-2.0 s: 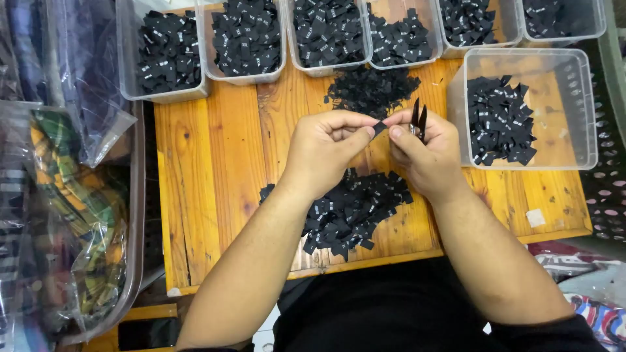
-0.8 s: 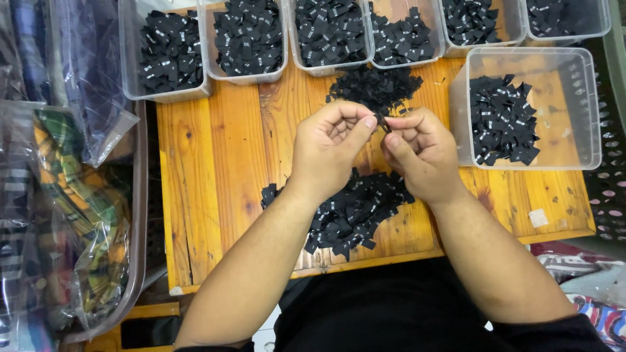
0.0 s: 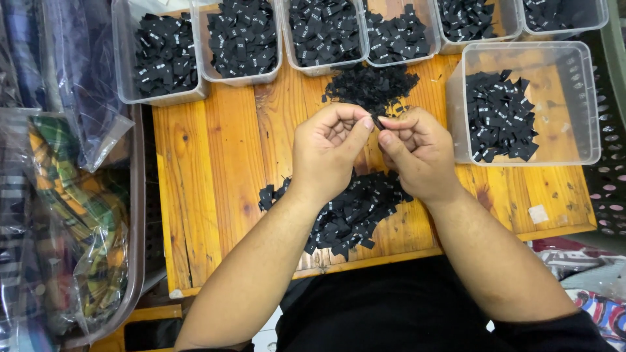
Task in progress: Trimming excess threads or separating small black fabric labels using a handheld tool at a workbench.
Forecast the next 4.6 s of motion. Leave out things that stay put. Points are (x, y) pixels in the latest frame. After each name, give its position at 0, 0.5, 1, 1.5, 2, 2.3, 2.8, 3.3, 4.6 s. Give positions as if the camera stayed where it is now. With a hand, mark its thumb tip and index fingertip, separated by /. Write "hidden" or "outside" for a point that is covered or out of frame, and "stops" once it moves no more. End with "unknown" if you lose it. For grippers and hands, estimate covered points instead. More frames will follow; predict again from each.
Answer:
black thread snips: (381, 127) (378, 125) (378, 127) (378, 126) (385, 122) (391, 118) (386, 122) (385, 124) (381, 129)
right hand: (386, 132)/(382, 123) (385, 131)/(382, 124) (383, 132)/(380, 124) (384, 132)/(381, 125) (390, 126)/(385, 118) (397, 121)/(389, 111) (391, 127)/(384, 118) (395, 127)/(382, 119) (386, 132)/(383, 123)

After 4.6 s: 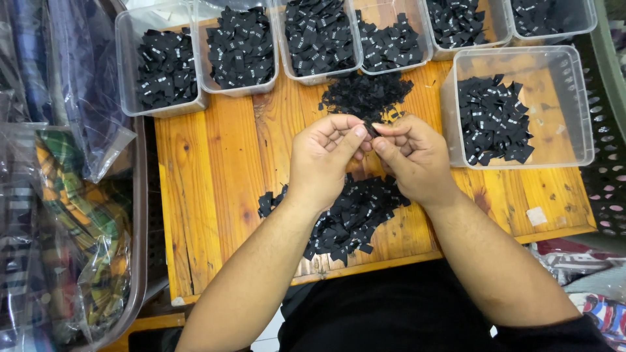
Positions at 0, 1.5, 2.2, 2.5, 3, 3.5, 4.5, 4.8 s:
black thread snips: (376, 135) (377, 135) (382, 130) (392, 143) (390, 132) (389, 121) stops
left hand: (361, 131)/(364, 126) (365, 132)/(367, 128) (359, 129)/(364, 119) (402, 124)/(415, 113) (499, 125)/(507, 110) (289, 171)/(293, 168) (306, 185)/(312, 181) (305, 183)/(309, 181)
right hand: (380, 139)/(378, 130) (381, 140)/(380, 128) (384, 135)/(382, 121) (373, 132)/(376, 123) (384, 128)/(389, 113) (380, 121)/(384, 111) stops

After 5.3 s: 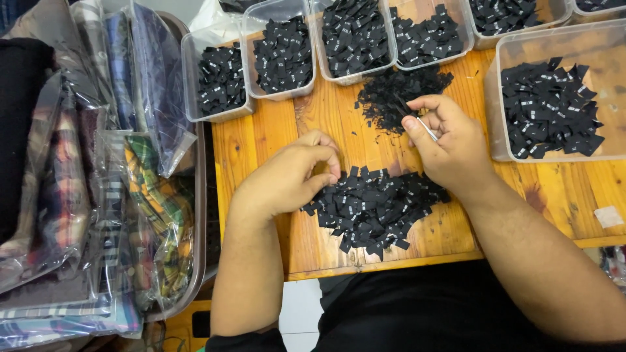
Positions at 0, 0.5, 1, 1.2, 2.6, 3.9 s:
black thread snips: (419, 120) (421, 110) (415, 128) stops
small black fabric label: hidden (387, 110) (394, 114) (394, 116) (395, 121) (397, 120)
left hand: (334, 182)/(334, 179) (382, 109)/(386, 88) (384, 114)/(372, 85) (386, 116)/(373, 86) (389, 123)/(377, 93) (388, 122)/(377, 95)
right hand: (409, 117)/(407, 107) (423, 111)/(418, 99) (407, 128)/(406, 118) stops

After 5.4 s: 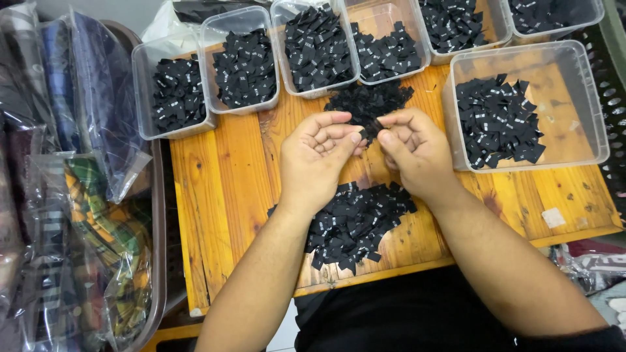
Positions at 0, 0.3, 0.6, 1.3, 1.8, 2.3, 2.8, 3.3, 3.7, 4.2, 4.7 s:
black thread snips: (383, 129) (392, 131) (396, 138) (540, 123) (469, 185) (387, 177) (375, 164) (389, 146) (388, 146) (377, 150) (378, 152)
small black fabric label: (369, 132) (365, 136) (370, 143) (519, 117) hidden hidden hidden hidden hidden hidden hidden
small black fabric label: hidden hidden hidden hidden hidden (284, 194) (346, 163) (361, 149) (354, 144) stops
left hand: (356, 138)/(350, 116) (357, 144)/(355, 117) (362, 154)/(361, 122) (288, 167)/(308, 163) (284, 221)/(256, 196) (284, 211)/(286, 185) (344, 167)/(344, 145) (352, 158)/(356, 139) (349, 147)/(351, 138) (344, 142)/(349, 136) (349, 146)/(354, 139)
right hand: (385, 132)/(378, 120) (378, 138)/(376, 126) (379, 139)/(377, 135) (518, 119)/(530, 114) (452, 154)/(453, 135) (365, 176)/(358, 153) (348, 172)/(347, 162) (364, 148)/(369, 140) (369, 150)/(376, 132) (371, 152)/(369, 135) (369, 152)/(368, 142)

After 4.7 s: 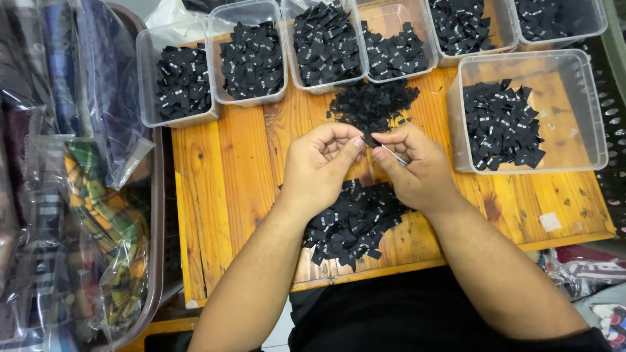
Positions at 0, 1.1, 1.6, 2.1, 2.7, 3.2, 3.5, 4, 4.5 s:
black thread snips: (385, 150) (386, 149) (393, 139) (408, 130) (405, 132) (402, 133) (404, 131) stops
left hand: (359, 141)/(364, 135) (357, 141)/(361, 138) (362, 145)/(367, 132) (365, 147)/(368, 133) (370, 144)/(372, 136) (370, 141)/(362, 125) (371, 142)/(363, 125) (373, 141)/(373, 131) (370, 134)/(365, 127)
right hand: (377, 149)/(376, 139) (369, 146)/(370, 142) (379, 141)/(377, 133) (387, 131)/(385, 132) (385, 135)/(382, 134) (380, 138)/(379, 134) (385, 132)/(382, 131) (385, 131)/(382, 129) (388, 129)/(385, 126)

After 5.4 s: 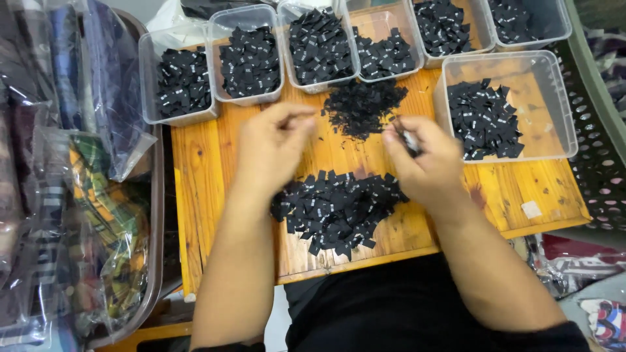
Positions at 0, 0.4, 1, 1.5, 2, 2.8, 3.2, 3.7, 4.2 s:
black thread snips: (407, 139) (512, 113) (395, 148) (389, 148) (398, 130) (359, 163) (374, 152) (371, 157) (356, 167)
small black fabric label: (388, 128) (495, 112) hidden hidden hidden hidden hidden hidden hidden
small black fabric label: hidden (287, 176) (317, 153) (352, 140) (367, 125) (318, 112) (332, 118) (343, 122) (334, 114)
left hand: (312, 123)/(314, 110) (274, 183)/(280, 176) (318, 166)/(321, 154) (353, 143)/(350, 133) (353, 133)/(353, 127) (321, 114)/(319, 101) (334, 121)/(336, 107) (342, 123)/(342, 113) (331, 116)/(325, 109)
right hand: (383, 135)/(386, 133) (498, 109)/(502, 107) (377, 144)/(373, 120) (365, 153)/(364, 142) (376, 131)/(376, 126) (360, 168)/(357, 164) (364, 157)/(351, 147) (361, 160)/(350, 153) (361, 167)/(346, 154)

